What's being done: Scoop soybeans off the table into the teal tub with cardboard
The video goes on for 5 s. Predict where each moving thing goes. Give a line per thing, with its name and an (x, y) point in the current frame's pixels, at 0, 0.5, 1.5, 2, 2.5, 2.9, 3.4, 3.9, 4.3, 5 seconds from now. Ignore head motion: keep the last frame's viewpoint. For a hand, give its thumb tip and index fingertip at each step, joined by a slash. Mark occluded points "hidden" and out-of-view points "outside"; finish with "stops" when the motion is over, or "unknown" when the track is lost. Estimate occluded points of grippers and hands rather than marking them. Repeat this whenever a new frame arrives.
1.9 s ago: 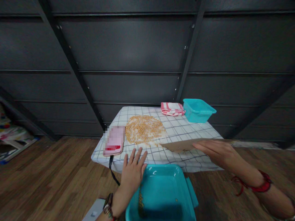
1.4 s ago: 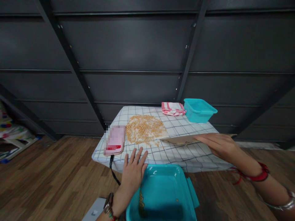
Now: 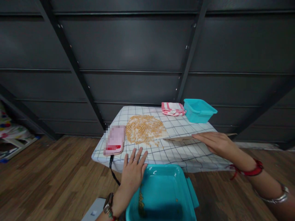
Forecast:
brown cardboard sheet: (191, 139) (191, 143) (192, 142) (192, 156) (191, 153) (188, 143) (185, 145) (184, 144) (183, 146) (176, 148)
right hand: (207, 139)/(193, 137) (210, 143)/(192, 142) (212, 142)/(195, 142) (211, 160)/(197, 159) (214, 154)/(199, 153) (203, 141)/(188, 141) (201, 143)/(186, 145) (198, 143)/(185, 143) (196, 146)/(184, 146) (188, 148)/(176, 147)

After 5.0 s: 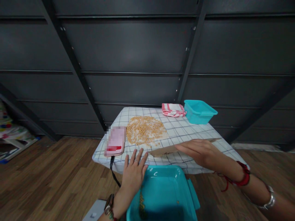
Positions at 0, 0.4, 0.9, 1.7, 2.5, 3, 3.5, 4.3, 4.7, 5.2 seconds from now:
brown cardboard sheet: (176, 149) (180, 153) (187, 170) (186, 144) (184, 137) (184, 137) (187, 146) (193, 157) (194, 170) (183, 146)
right hand: (188, 148)/(176, 148) (192, 154)/(181, 155) (213, 171)/(191, 171) (201, 141)/(187, 141) (196, 137)/(184, 136) (196, 138)/(184, 136) (206, 144)/(189, 146) (208, 159)/(194, 157) (222, 174)/(200, 167) (195, 144)/(182, 143)

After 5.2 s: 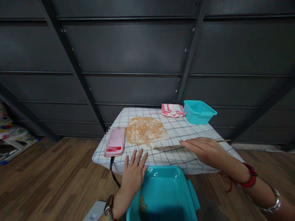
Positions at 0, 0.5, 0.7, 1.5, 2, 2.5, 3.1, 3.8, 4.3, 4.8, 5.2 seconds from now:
brown cardboard sheet: (183, 146) (186, 137) (185, 138) (182, 139) (182, 139) (187, 151) (192, 159) (194, 157) (191, 149) (193, 149) (196, 147)
right hand: (194, 145)/(181, 144) (198, 136)/(184, 134) (197, 138)/(184, 135) (194, 138)/(180, 136) (193, 138)/(179, 137) (199, 154)/(187, 154) (212, 169)/(193, 163) (212, 166)/(195, 161) (208, 151)/(192, 152) (211, 150)/(194, 151) (217, 146)/(198, 148)

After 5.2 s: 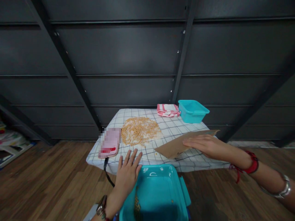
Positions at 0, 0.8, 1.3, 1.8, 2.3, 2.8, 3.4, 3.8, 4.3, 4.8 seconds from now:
brown cardboard sheet: (182, 144) (181, 144) (180, 151) (185, 150) (190, 153) (187, 167) (179, 148) (168, 140) (163, 142) (162, 141)
right hand: (200, 142)/(183, 145) (200, 142)/(184, 145) (196, 152)/(182, 155) (201, 152)/(187, 153) (210, 155)/(194, 156) (212, 174)/(194, 171) (195, 146)/(182, 148) (181, 140)/(171, 140) (177, 142)/(166, 144) (174, 141)/(165, 143)

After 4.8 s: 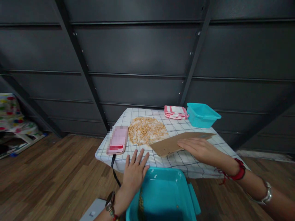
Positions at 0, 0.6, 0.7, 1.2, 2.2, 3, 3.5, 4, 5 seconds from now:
brown cardboard sheet: (177, 143) (179, 149) (180, 151) (186, 152) (193, 160) (195, 151) (196, 167) (192, 150) (180, 132)
right hand: (190, 145)/(179, 145) (196, 150)/(180, 152) (198, 151)/(182, 152) (210, 151)/(191, 153) (218, 159)/(197, 162) (220, 155)/(198, 154) (214, 169)/(200, 170) (215, 151)/(197, 150) (193, 133)/(180, 131)

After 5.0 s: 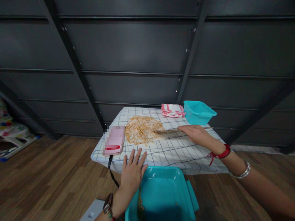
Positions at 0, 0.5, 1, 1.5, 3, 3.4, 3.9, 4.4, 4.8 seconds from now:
brown cardboard sheet: (177, 130) (169, 126) (160, 122) (171, 132) (181, 140) (185, 140) (183, 142) (184, 148) (184, 144)
right hand: (190, 131)/(177, 130) (177, 126)/(169, 125) (166, 124)/(159, 124) (180, 132)/(171, 134) (197, 140)/(185, 140) (198, 138)/(186, 139) (197, 141)/(184, 142) (203, 150)/(189, 150) (201, 147)/(188, 147)

